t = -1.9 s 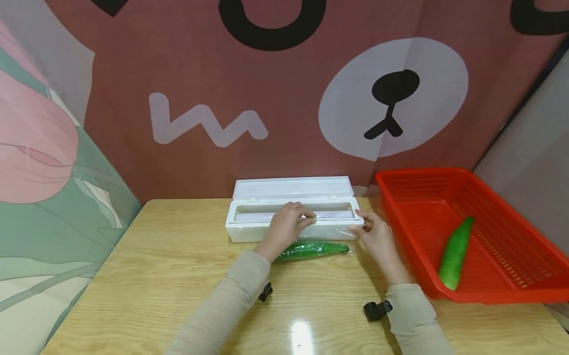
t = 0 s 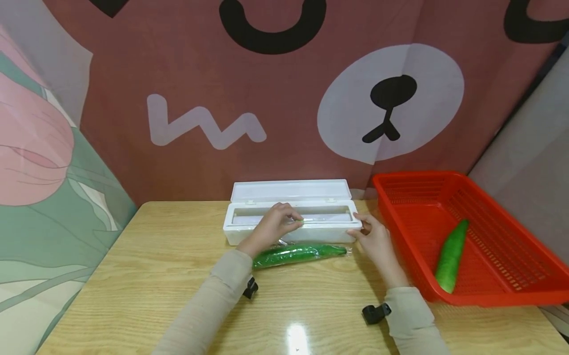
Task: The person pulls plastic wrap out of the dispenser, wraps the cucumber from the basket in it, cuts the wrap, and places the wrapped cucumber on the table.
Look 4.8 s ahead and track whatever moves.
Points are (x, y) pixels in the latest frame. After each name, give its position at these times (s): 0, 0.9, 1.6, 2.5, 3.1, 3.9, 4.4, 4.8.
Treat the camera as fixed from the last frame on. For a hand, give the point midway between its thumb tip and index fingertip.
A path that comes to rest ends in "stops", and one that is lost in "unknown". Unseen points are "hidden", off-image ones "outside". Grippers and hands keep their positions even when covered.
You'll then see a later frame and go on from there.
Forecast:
small green cutter slider: (302, 223) (299, 222) (294, 222) (269, 222) (249, 222) (235, 223) stops
left hand: (305, 224) (303, 224) (297, 224) (273, 224) (250, 224) (237, 224) (235, 224) (239, 225)

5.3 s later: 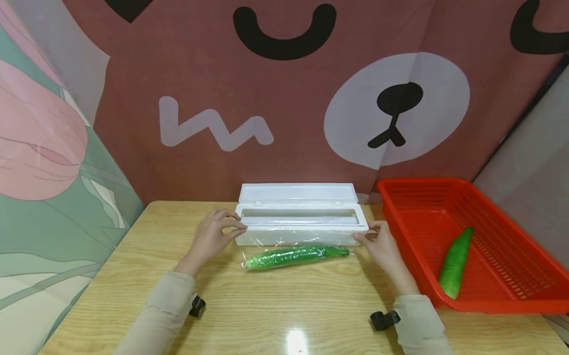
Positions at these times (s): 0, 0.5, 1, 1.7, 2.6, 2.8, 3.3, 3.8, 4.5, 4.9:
left hand: (247, 231) (245, 243) (245, 266) (251, 252) (263, 261) (262, 263) (262, 262) stops
right hand: (366, 232) (364, 249) (364, 259) (354, 242) (339, 257) (340, 259) (341, 262) (339, 262) (344, 255) (344, 260)

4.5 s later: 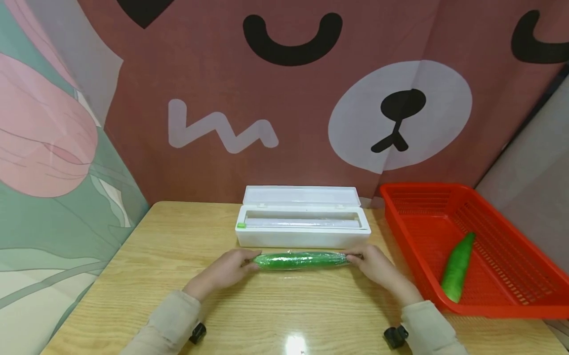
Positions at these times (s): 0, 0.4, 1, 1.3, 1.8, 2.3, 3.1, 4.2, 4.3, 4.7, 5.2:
cucumber in plastic wrap: (300, 260) (301, 264) (300, 266) (302, 267) (301, 267) (288, 267) (244, 267) (181, 268) (175, 270) (160, 274) (157, 275)
left hand: (263, 260) (262, 260) (261, 263) (264, 264) (264, 264) (251, 263) (203, 264) (137, 274) (131, 276) (116, 282) (113, 287)
right hand: (346, 258) (346, 262) (349, 266) (346, 266) (346, 267) (333, 264) (288, 264) (236, 259) (231, 258) (218, 256) (214, 257)

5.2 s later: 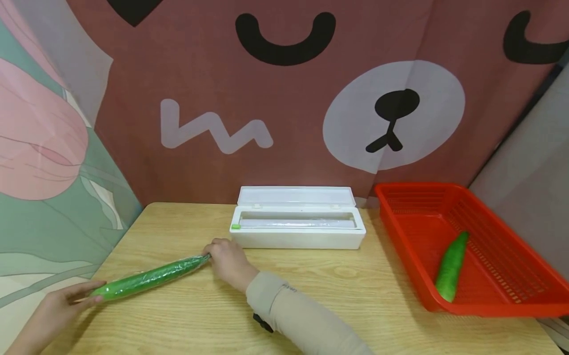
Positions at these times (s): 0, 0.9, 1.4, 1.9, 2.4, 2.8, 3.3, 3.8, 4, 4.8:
left hand: (105, 290) (106, 288) (124, 279) (163, 264) (205, 256) (223, 251) (236, 243) (246, 229) stops
right hand: (209, 258) (208, 259) (215, 258) (234, 252) (263, 242) (290, 237) (316, 229) (336, 220) (339, 216) (334, 214)

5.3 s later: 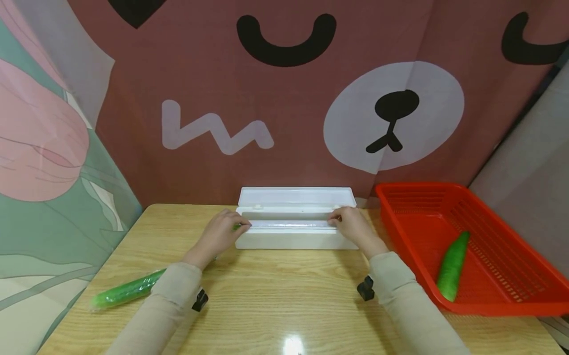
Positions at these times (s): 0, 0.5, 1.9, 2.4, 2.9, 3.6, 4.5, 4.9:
clear plastic wrap sheet: (293, 224) (293, 223) (294, 221) (295, 219) (295, 219) (295, 218) (298, 214) (298, 213)
left hand: (252, 228) (253, 227) (252, 219) (251, 217) (251, 214) (251, 212) (251, 205) (249, 203)
right hand: (331, 222) (334, 217) (341, 216) (343, 213) (345, 208) (344, 211) (352, 202) (354, 199)

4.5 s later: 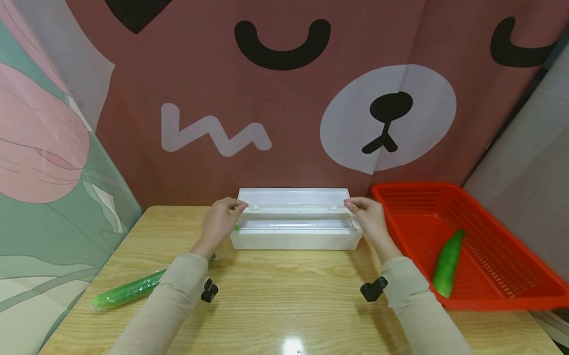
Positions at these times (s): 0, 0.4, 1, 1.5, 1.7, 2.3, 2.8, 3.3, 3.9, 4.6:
clear plastic wrap sheet: (295, 214) (295, 213) (295, 211) (296, 209) (296, 208) (296, 207) (297, 205) (297, 204) (297, 201) (297, 198)
left hand: (249, 206) (248, 203) (246, 200) (246, 196) (246, 195) (245, 191) (244, 188) (244, 184) (244, 180) (242, 174)
right hand: (349, 202) (351, 199) (352, 195) (353, 192) (354, 191) (354, 188) (356, 186) (358, 183) (359, 178) (360, 172)

